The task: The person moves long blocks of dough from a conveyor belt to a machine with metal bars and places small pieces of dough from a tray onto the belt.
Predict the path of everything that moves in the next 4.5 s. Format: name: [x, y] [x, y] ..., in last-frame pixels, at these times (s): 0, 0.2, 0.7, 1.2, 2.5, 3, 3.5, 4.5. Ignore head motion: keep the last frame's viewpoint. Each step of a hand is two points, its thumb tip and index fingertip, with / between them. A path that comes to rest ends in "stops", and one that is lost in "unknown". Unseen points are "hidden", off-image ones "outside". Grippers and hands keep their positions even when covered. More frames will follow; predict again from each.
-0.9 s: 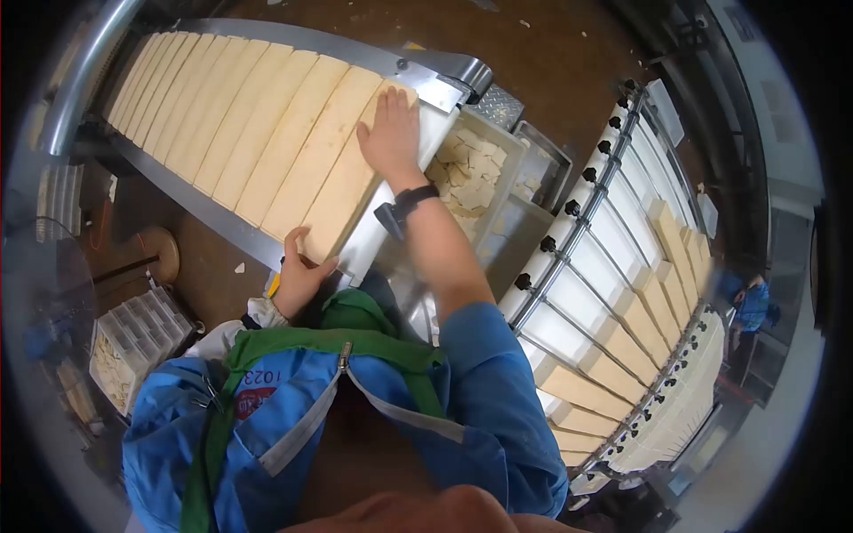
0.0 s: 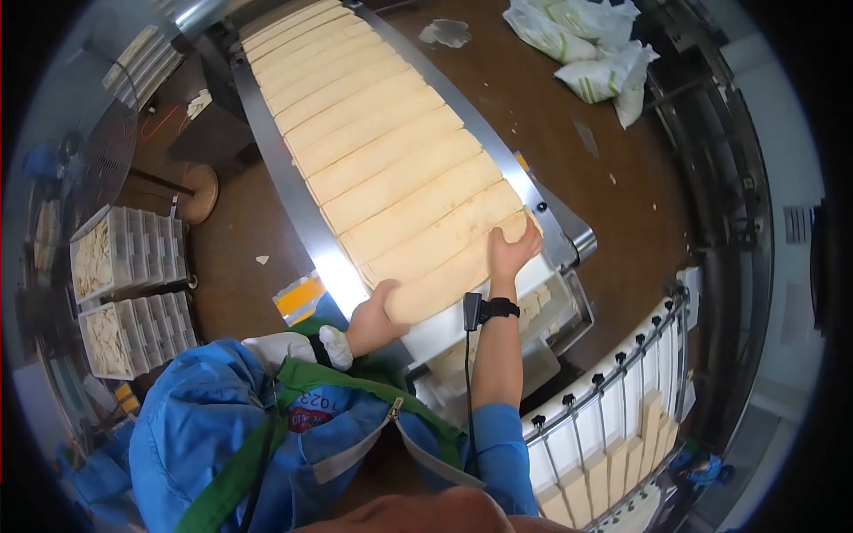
long pale dough block: [457, 272] [435, 247] [457, 287] [511, 333] [634, 431] [634, 431] [634, 431] hidden
long pale dough block: [440, 240] [440, 240] [440, 240] [440, 240] [440, 240] [440, 240] [442, 267] [526, 413]
left hand: [409, 327]/[397, 285] [387, 293]/[375, 255] [405, 328]/[400, 278] [465, 341]/[484, 303] [642, 373]/[640, 367] [416, 342]/[421, 307] [395, 328]/[399, 282] [517, 431]/[548, 410]
right hand: [497, 227]/[529, 216] [480, 202]/[512, 191] [505, 259]/[537, 246] [552, 365]/[576, 351] [586, 471]/[602, 471] [506, 264]/[534, 248] [487, 215]/[519, 207] [534, 471]/[570, 462]

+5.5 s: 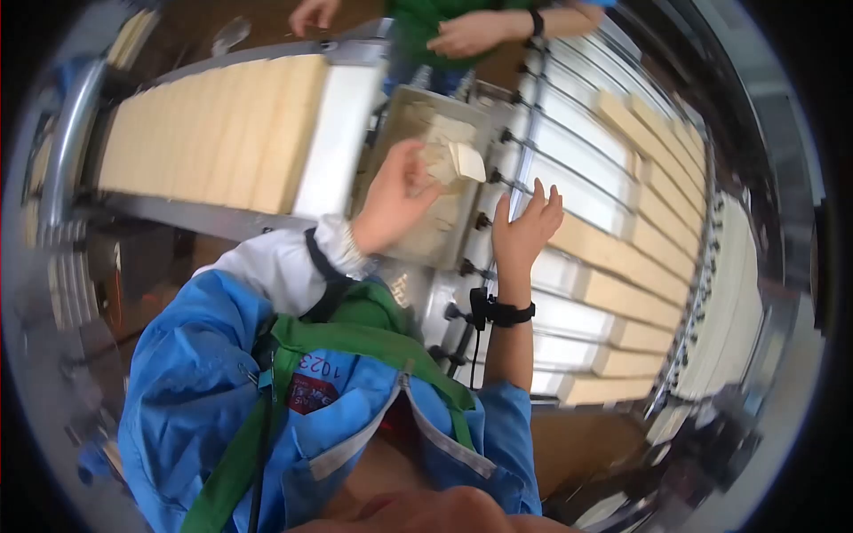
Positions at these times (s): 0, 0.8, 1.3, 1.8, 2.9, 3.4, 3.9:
long pale dough block: [271, 135] [290, 146] [288, 149] [332, 152] [585, 326] [603, 330] [603, 330]
left hand: [434, 184]/[420, 146] [253, 219]/[248, 192] [253, 208]/[256, 183] [286, 204]/[273, 169] [542, 319]/[544, 291] [499, 296]/[486, 286] [284, 235]/[266, 205]
right hand: [504, 197]/[535, 180] [265, 92]/[281, 67] [271, 89]/[292, 63] [363, 128]/[370, 84] [592, 340]/[625, 329] [532, 302]/[554, 286] [282, 95]/[291, 64]

